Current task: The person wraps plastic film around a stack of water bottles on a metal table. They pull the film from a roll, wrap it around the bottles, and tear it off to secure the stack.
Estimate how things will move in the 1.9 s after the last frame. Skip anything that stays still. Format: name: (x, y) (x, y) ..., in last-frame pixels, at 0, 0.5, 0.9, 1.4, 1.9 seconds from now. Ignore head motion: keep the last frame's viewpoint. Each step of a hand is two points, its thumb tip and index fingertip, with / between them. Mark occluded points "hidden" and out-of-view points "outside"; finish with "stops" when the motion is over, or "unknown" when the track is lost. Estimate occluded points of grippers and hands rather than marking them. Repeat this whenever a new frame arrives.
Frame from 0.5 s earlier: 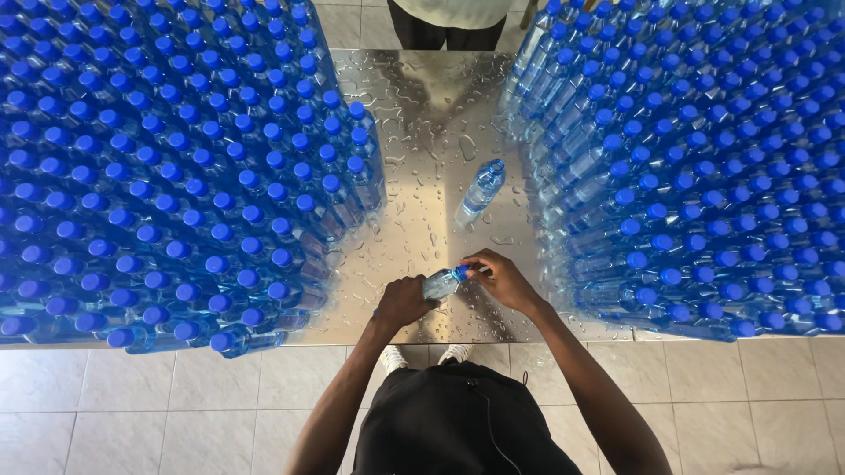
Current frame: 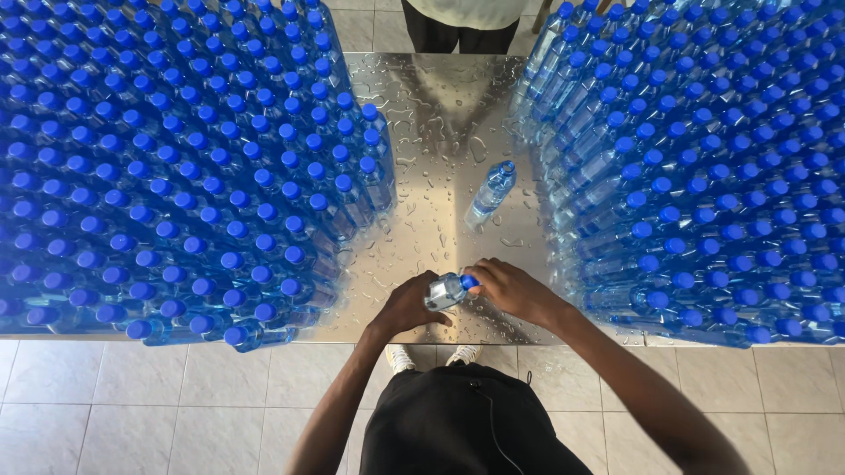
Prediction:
clear water bottle with blue cap: (442, 293) (441, 302) (430, 335) (514, 356) (611, 341)
left hand: (454, 324)/(440, 282) (447, 329)/(443, 298) (449, 352)/(445, 320) (516, 374)/(530, 346) (621, 371)/(610, 322)
right hand: (471, 289)/(465, 272) (458, 286)/(476, 285) (482, 328)/(487, 340) (575, 363)/(573, 379) (632, 350)/(649, 342)

